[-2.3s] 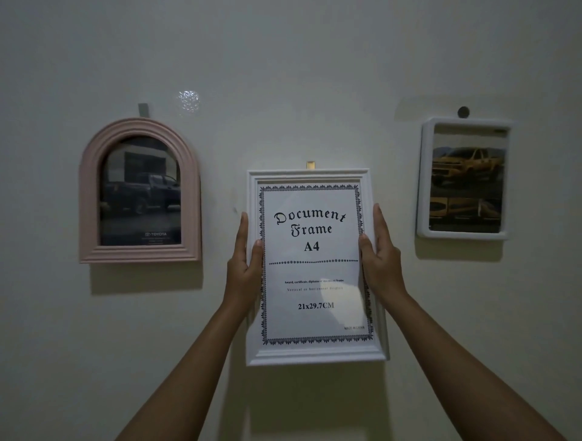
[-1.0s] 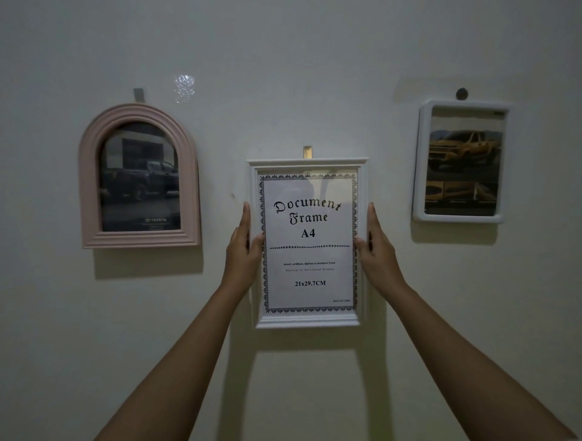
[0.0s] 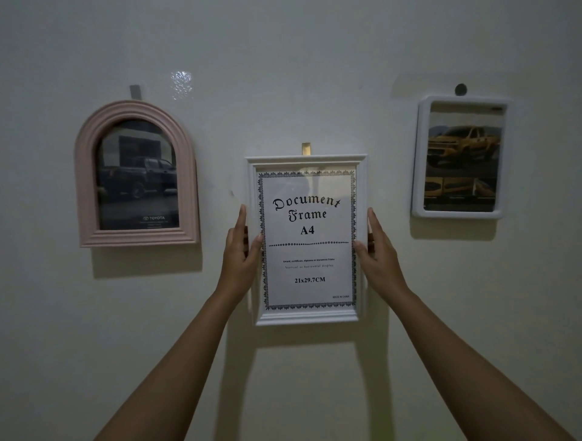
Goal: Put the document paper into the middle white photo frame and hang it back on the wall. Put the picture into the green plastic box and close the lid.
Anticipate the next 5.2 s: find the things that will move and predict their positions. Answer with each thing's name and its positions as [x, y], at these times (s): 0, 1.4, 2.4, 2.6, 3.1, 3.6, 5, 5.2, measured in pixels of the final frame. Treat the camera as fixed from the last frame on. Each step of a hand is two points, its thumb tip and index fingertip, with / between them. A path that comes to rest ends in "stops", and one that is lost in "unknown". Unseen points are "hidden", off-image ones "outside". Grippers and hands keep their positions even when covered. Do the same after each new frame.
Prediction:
white document frame: [307, 240] [306, 306] stops
left hand: [262, 233]/[244, 203] [321, 297]/[320, 279] outside outside outside outside outside outside
right hand: [354, 239]/[370, 206] [425, 320]/[424, 301] outside outside outside outside outside outside

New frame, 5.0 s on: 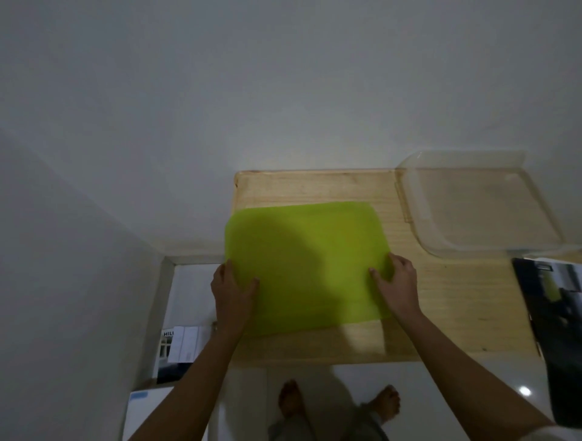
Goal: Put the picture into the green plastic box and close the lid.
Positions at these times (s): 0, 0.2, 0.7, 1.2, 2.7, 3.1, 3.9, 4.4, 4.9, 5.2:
green plastic lid: [308, 267] [310, 267] [376, 235] stops
pickup truck picture: [555, 332] [555, 332] [555, 332] [555, 344] outside [539, 215] [478, 206] [473, 216] [486, 211] [495, 210]
left hand: [256, 278]/[228, 261] [256, 276]/[230, 258] [458, 286]/[447, 271] [579, 287]/[580, 267] outside [517, 177]/[533, 155] [446, 194]/[438, 177] [448, 212]/[430, 196] [470, 188]/[447, 171] [405, 177]/[379, 163]
right hand: [372, 271]/[390, 256] [374, 271]/[391, 256] [535, 307]/[534, 293] outside outside outside [534, 194]/[535, 174] [520, 203]/[527, 185] [519, 196]/[523, 183] [465, 177]/[471, 156]

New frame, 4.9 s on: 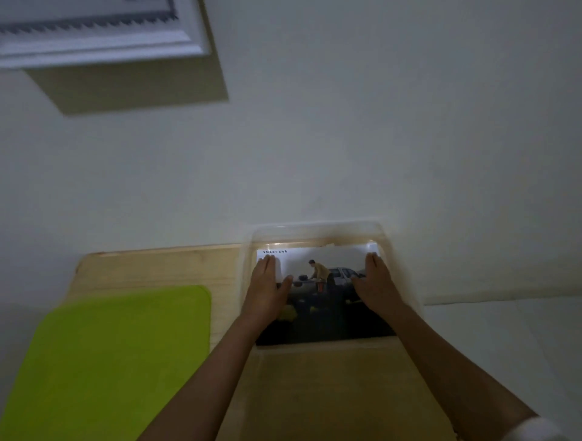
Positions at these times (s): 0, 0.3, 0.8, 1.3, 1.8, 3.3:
green plastic lid: [105, 366] [105, 366] [136, 365] [130, 351] [244, 287] [325, 286]
left hand: [289, 274]/[274, 254] [188, 276]/[176, 257] [36, 398]/[14, 376] [30, 393]/outside [172, 309]/[143, 287] [273, 295]/[240, 267]
right hand: [355, 276]/[366, 259] [262, 270]/[279, 243] [165, 366]/[197, 332] [159, 376]/[188, 344] [294, 283]/[323, 266] [400, 276]/[410, 258]

